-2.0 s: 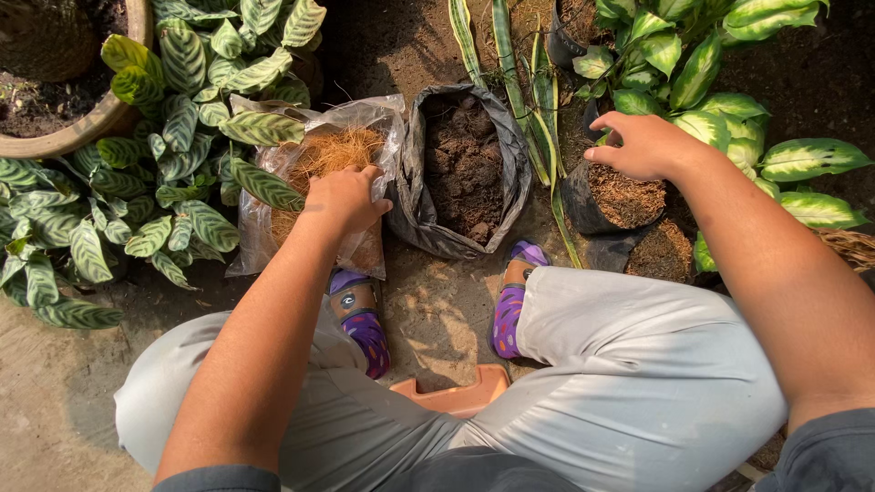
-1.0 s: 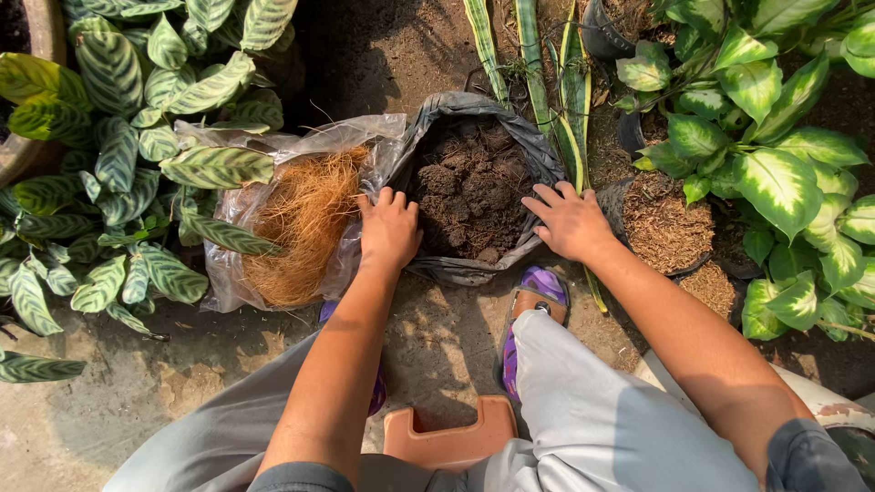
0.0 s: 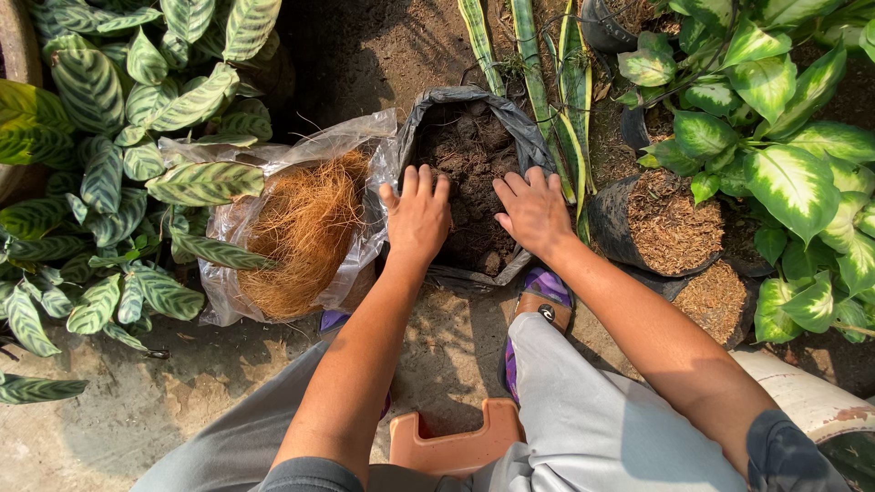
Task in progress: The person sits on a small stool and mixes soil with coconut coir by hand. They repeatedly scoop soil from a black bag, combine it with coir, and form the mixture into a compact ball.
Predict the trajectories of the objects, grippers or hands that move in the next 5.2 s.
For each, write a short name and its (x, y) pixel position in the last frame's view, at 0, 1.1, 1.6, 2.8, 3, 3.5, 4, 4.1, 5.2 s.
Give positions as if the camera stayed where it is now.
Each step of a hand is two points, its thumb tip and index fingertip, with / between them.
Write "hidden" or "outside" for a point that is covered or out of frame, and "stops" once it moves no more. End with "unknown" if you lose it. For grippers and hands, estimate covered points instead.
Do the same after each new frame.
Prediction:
thin-stemmed seedling with a leafy tuft: hidden hidden hidden hidden hidden hidden (569, 80) (582, 86) (589, 121)
dark clump of soil: (437, 184) (461, 195) (482, 217) (471, 219) (474, 219) (460, 204) stops
left hand: (439, 206)/(440, 174) (462, 199)/(462, 190) (487, 212)/(484, 196) (466, 216)/(471, 210) (460, 211)/(451, 197) (466, 211)/(452, 187) (478, 185)/(467, 159) (477, 185)/(465, 162) (548, 171)/(547, 137)
right hand: (499, 218)/(499, 183) (483, 219)/(495, 185) (485, 233)/(492, 204) (481, 229)/(484, 216) (494, 228)/(490, 204) (556, 155)/(559, 143) (543, 107)/(554, 88) (555, 120)/(564, 99) (578, 142)/(567, 139)

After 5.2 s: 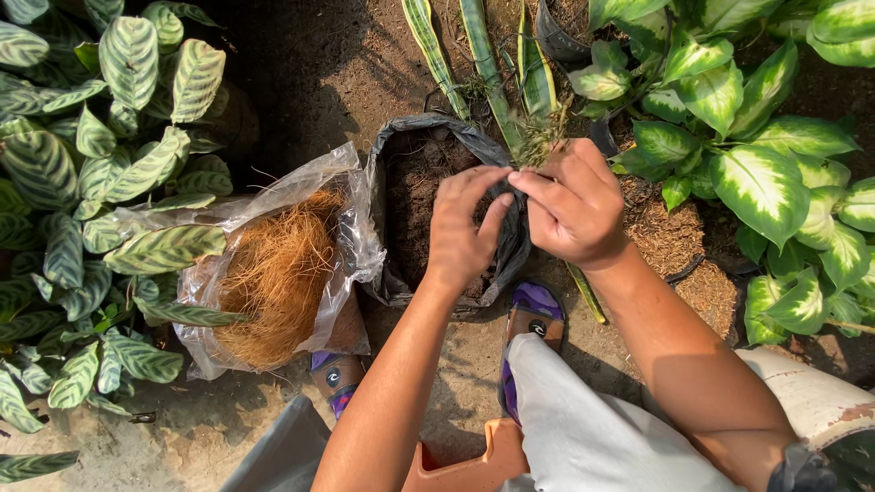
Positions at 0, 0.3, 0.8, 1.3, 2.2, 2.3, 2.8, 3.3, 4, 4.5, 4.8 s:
thin-stemmed seedling with a leafy tuft: (539, 153) (570, 151) (540, 158) (570, 172) (526, 188) (525, 188) (509, 173) (517, 228) (521, 269) (512, 247) (493, 256)
dark clump of soil: (436, 234) (436, 234) (436, 234) (436, 234) (433, 239) (431, 243) (457, 230) (468, 309) (438, 319) (434, 306) (423, 302)
left hand: (512, 199)/(506, 167) (522, 230)/(519, 212) (497, 230)/(498, 221) (448, 238)/(436, 211) (447, 248)/(431, 224) (442, 237)/(434, 221) (430, 215)/(461, 203) (451, 285)/(487, 265) (454, 344)/(458, 314) (419, 306)/(451, 281) (436, 320)/(439, 275)
right hand: (533, 173)/(518, 174) (571, 168)/(560, 160) (541, 185)/(571, 159) (543, 186)/(540, 185) (494, 226)/(493, 226) (495, 223)/(493, 224) (475, 214)/(472, 204) (480, 279)/(484, 273) (468, 324)/(470, 307) (460, 307)/(459, 289) (444, 307)/(444, 293)

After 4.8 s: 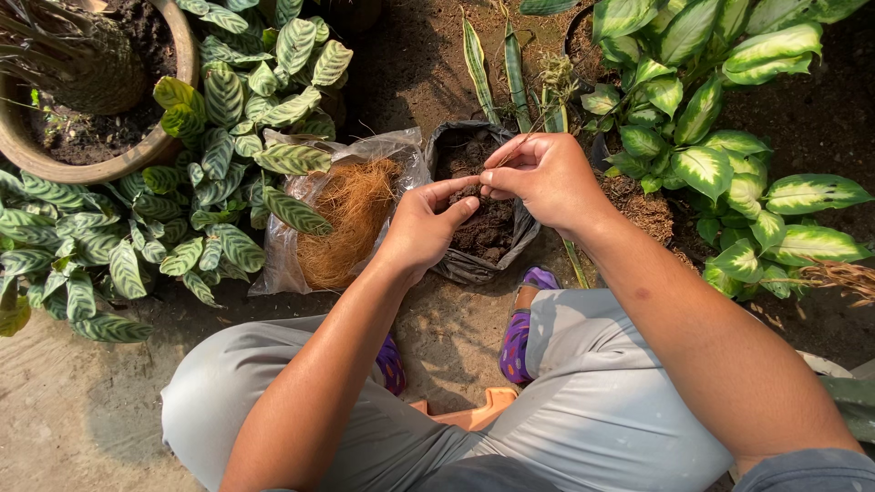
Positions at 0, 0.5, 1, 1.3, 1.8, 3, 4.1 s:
thin-stemmed seedling with a leafy tuft: (524, 141) (502, 124) (489, 109) (511, 132) (526, 129) (521, 122) (482, 104)
dark clump of soil: (468, 195) (469, 190) (478, 181) (477, 195) (477, 188) (483, 176) (470, 178)
left hand: (476, 203)/(480, 179) (464, 184)/(476, 171) (471, 185)/(473, 170) (478, 201)/(477, 183) (466, 185)/(468, 184) (477, 185)/(477, 172) (458, 180)/(467, 159)
right hand: (488, 175)/(488, 169) (486, 177)/(485, 157) (487, 194)/(489, 178) (495, 176)/(492, 170) (502, 168)/(500, 169) (497, 180)/(499, 157) (483, 196)/(480, 163)

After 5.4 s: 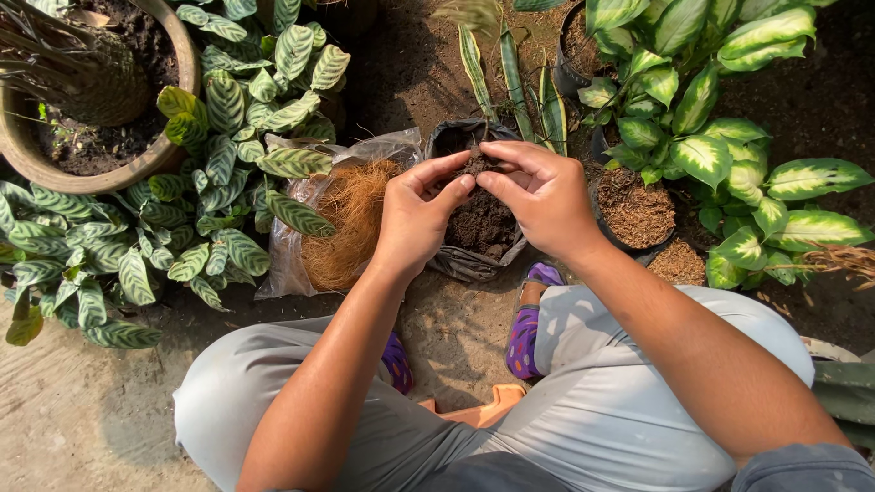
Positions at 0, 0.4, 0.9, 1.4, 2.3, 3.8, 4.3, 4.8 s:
thin-stemmed seedling with a leafy tuft: (484, 98) (485, 109) (513, 101) (508, 117) (515, 128) (545, 146) (540, 157) (549, 145)
dark clump of soil: (477, 167) (471, 178) (475, 169) (470, 177) (473, 185) (476, 169) (476, 182) (483, 173)
left hand: (468, 180)/(468, 155) (469, 189)/(469, 172) (472, 180)/(474, 153) (474, 181)/(470, 161) (482, 194)/(474, 177) (484, 187)/(474, 146) (476, 196)/(473, 162) (465, 197)/(480, 155)
right hand: (485, 180)/(483, 149) (482, 186)/(479, 172) (490, 167)/(484, 150) (486, 168)/(484, 158) (488, 179)/(489, 173) (492, 169)/(489, 155) (487, 179)/(485, 171) (495, 173)/(492, 163)

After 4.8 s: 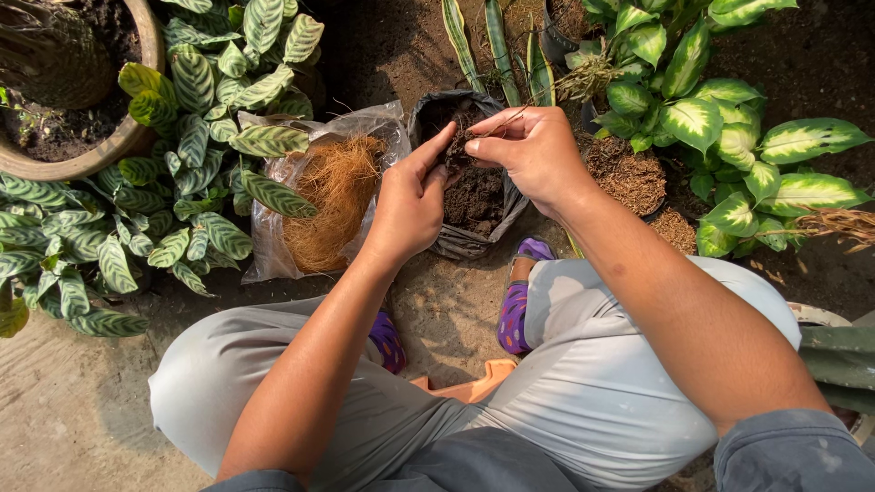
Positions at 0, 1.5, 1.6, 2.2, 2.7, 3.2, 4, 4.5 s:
thin-stemmed seedling with a leafy tuft: (526, 109) (518, 98) (518, 97) (504, 89) (506, 90) (502, 83) (421, 143) (403, 167)
dark clump of soil: (459, 144) (460, 147) (459, 149) (457, 144) (456, 147) (457, 147) (438, 184) (433, 196)
left hand: (441, 170)/(454, 124) (459, 170)/(455, 129) (460, 168)/(456, 130) (454, 163)/(449, 139) (454, 168)/(452, 146) (457, 166)/(453, 141) (454, 183)/(443, 172) (443, 192)/(431, 185)
right hand: (471, 143)/(469, 132) (476, 140)/(472, 131) (475, 148)/(470, 135) (470, 155)/(464, 133) (471, 155)/(468, 140) (474, 149)/(468, 132) (508, 149)/(512, 140) (468, 210)/(486, 202)

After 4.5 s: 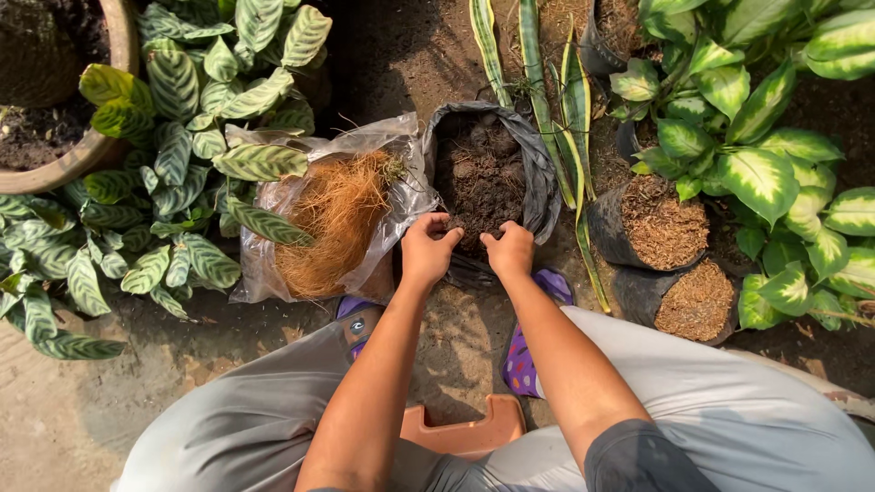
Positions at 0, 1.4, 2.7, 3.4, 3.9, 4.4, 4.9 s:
thin-stemmed seedling with a leafy tuft: (417, 195) (519, 173) (480, 173) (479, 155) (488, 152) (498, 153) (490, 167)
dark clump of soil: (448, 230) (525, 248) (510, 255) (508, 236) (511, 235) (516, 240) (511, 249)
left hand: (460, 227)/(447, 216) (531, 278)/(525, 235) (507, 261)/(507, 223) (493, 245)/(498, 217) (507, 267)/(504, 220) (505, 266)/(506, 213) (505, 268)/(509, 224)
right hand: (484, 237)/(503, 229) (542, 258)/(539, 231) (520, 276)/(523, 240) (520, 262)/(522, 222) (526, 250)/(525, 218) (531, 278)/(525, 221) (528, 270)/(526, 243)

